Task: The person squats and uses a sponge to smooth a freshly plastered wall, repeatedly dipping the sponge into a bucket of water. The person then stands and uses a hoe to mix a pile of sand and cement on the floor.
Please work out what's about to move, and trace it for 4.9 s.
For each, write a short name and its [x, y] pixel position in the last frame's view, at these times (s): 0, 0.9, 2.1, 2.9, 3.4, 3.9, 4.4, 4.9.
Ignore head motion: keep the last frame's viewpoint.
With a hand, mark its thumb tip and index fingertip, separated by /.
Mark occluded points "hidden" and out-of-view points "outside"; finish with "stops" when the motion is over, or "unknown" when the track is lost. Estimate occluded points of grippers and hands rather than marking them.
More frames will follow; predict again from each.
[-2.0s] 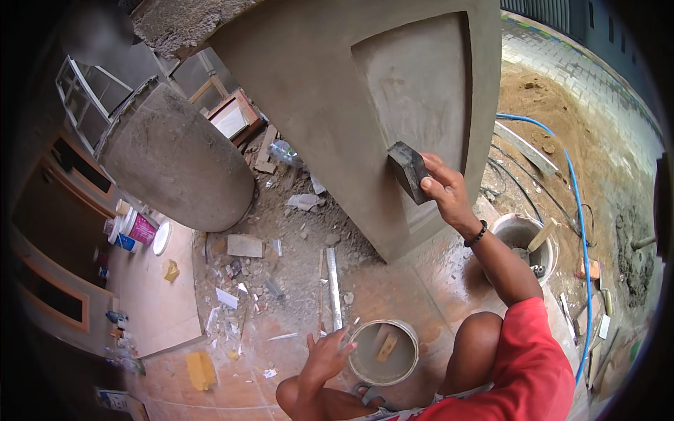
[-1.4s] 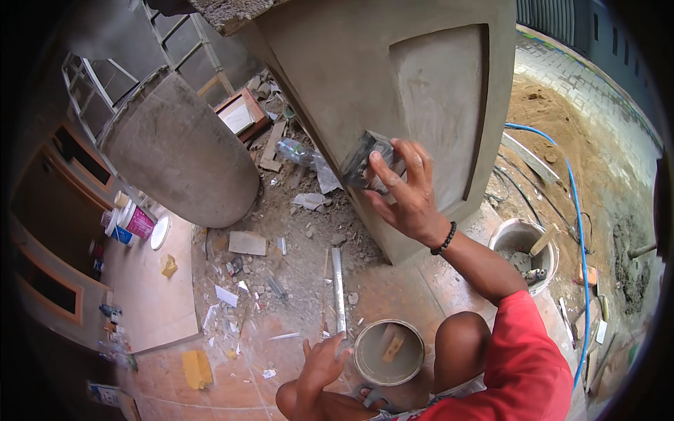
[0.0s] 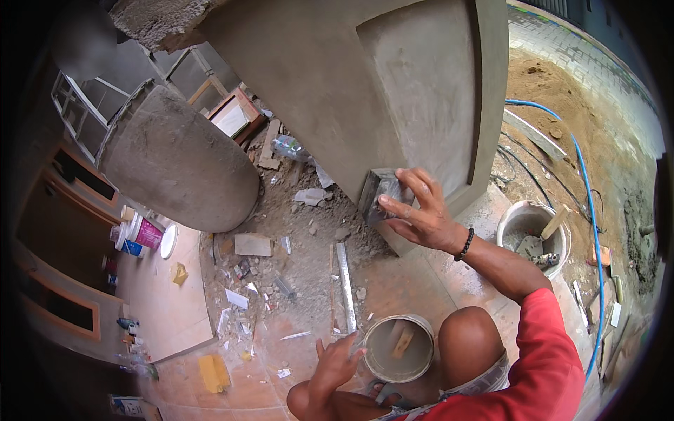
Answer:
dark gray sponge block: [383, 196] [396, 221] [430, 168] [372, 151] [394, 171] [394, 190] [446, 149] [426, 186]
left hand: [363, 351]/[354, 333] [369, 352]/[359, 334] [367, 360]/[355, 343] [364, 369]/[353, 350] [361, 376]/[351, 356] [369, 378]/[359, 355] [374, 394]/[363, 371] [367, 400]/[357, 375]
right hand: [391, 215]/[380, 194] [404, 238]/[395, 219] [434, 191]/[439, 151] [377, 184]/[369, 157] [392, 197]/[394, 174] [394, 212]/[392, 194] [468, 159]/[451, 127] [433, 201]/[428, 169]

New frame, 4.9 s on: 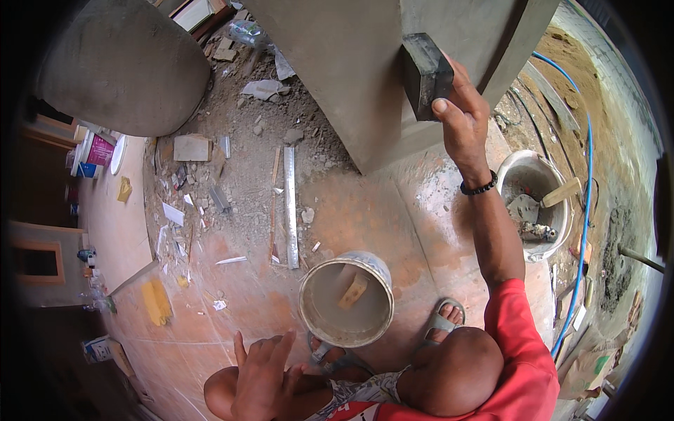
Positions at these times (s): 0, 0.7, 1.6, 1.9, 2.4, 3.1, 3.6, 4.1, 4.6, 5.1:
dark gray sponge block: [427, 76] [445, 17] [445, 47] [439, 110] [386, 122] [422, 31] [422, 1] [418, 13] [477, 55] [453, 23]
left hand: [302, 368]/[290, 334] [295, 354]/[285, 327] [297, 351]/[290, 322] [306, 362]/[293, 328] [305, 360]/[293, 326] [294, 356]/[285, 328] [312, 354]/[302, 321] [313, 355]/[302, 323] [313, 364]/[305, 329] [305, 367]/[301, 331]
right hand: [435, 99]/[434, 54] [425, 44]/[443, 4] [428, 73]/[443, 34] [431, 133]/[458, 89] [378, 147]/[395, 109] [389, 76]/[433, 18] [401, 49]/outside [394, 71]/[427, 4] [504, 92]/[491, 39] [488, 42]/[465, 5]

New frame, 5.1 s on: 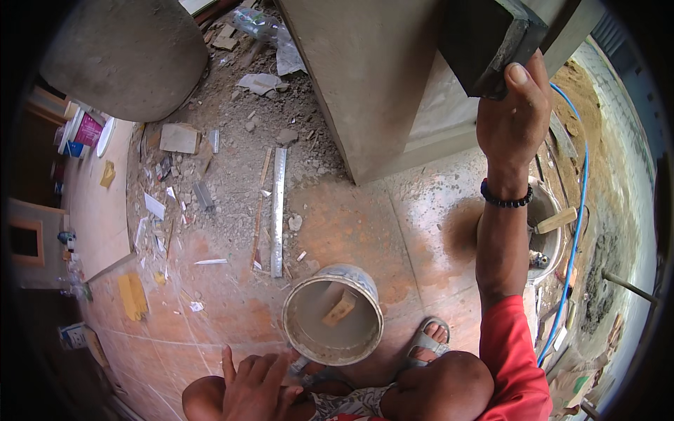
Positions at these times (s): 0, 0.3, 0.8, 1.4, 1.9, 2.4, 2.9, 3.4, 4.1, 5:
dark gray sponge block: [489, 42] [468, 75] [464, 74] [447, 100] [427, 119] [435, 68] [433, 85] [391, 111] [390, 138] [315, 303]
left hand: [290, 386]/[286, 349] [283, 387]/[284, 349] [285, 387]/[283, 349] [284, 380]/[279, 344] [278, 374]/[272, 342] [273, 378]/[263, 346] [273, 388]/[265, 359] [278, 384]/[271, 354] [282, 385]/[276, 354] [294, 398]/[284, 364]
right hand: [524, 70]/[502, 26] [481, 108]/[473, 70] [481, 103]/[476, 70] [437, 129]/[456, 90] [419, 146]/[445, 109] [401, 110]/[458, 74] [390, 120]/[454, 84] [364, 138]/[402, 109] [367, 168]/[400, 140] [321, 321]/[320, 309]

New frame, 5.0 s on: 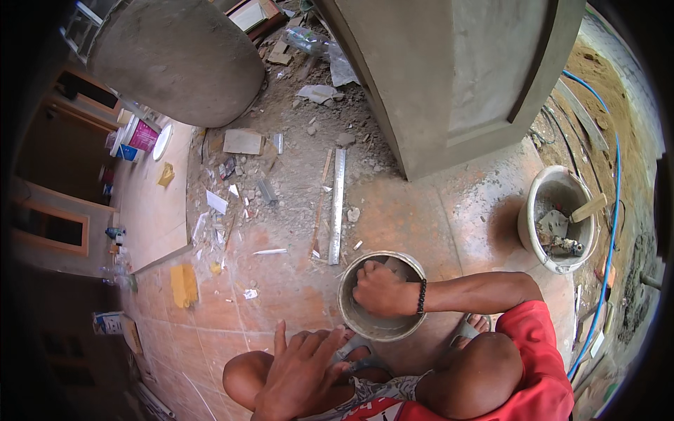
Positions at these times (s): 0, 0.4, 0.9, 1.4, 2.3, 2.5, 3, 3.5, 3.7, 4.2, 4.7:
dark gray sponge block: [369, 286] [362, 287] [380, 292] [424, 170] outside outside outside [453, 119] outside [451, 107] [440, 124]
left hand: [339, 367]/[336, 330] [345, 366]/[340, 332] [331, 373]/[330, 335] [331, 362]/[335, 330] [333, 369]/[332, 333] [328, 369]/[328, 340] [317, 370]/[322, 345] [314, 373]/[320, 345] [314, 370]/[321, 343] [311, 375]/[317, 349] [312, 378]/[316, 350]
right hand: [373, 303]/[373, 293] [373, 303]/[365, 290] [386, 320]/[361, 300] [425, 221]/[433, 158] unknown

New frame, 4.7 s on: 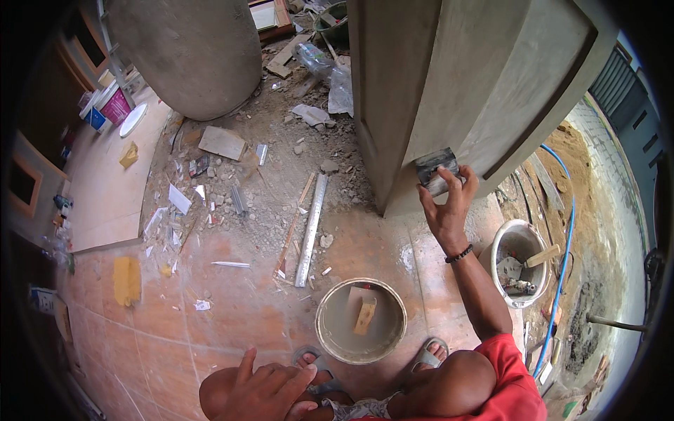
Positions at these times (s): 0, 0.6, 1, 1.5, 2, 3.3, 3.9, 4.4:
dark gray sponge block: [438, 172] [445, 178] [463, 26] [449, 125] [484, 130] outside [496, 78] [418, 228]
left hand: [301, 401]/[311, 372] [304, 400]/[308, 370] [306, 398]/[317, 367] [302, 394]/[308, 364] [300, 397]/[301, 368] [328, 385]/[316, 367] [312, 390]/[312, 365] [308, 402]/[308, 370]
right hand: [427, 182]/[449, 160] [429, 185]/[453, 164] [434, 58]/[479, 18] [419, 156]/[454, 128] [453, 153]/[490, 132] unknown

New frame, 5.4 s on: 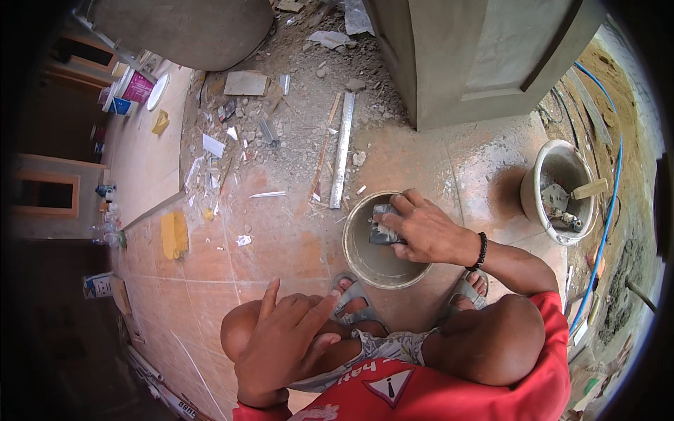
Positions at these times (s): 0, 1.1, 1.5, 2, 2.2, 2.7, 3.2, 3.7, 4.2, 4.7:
dark gray sponge block: [388, 225] [370, 253] [413, 179] outside [445, 80] outside outside [469, 57] [456, 109] [460, 109]
left hand: [337, 341]/[329, 298] [332, 335]/[338, 302] [329, 342]/[332, 312] [319, 361]/[319, 324] [316, 364]/[316, 317] [321, 352]/[324, 309] [320, 355]/[326, 312] [314, 356]/[321, 311] stops
right hand: [398, 248]/[378, 222] [386, 273]/[355, 249] [410, 214]/[424, 169] [408, 5]/outside [428, 98]/[452, 70] [420, 21]/outside [431, 33]/outside [443, 80]/[487, 50] [439, 120]/[467, 97] [443, 117]/[476, 98]

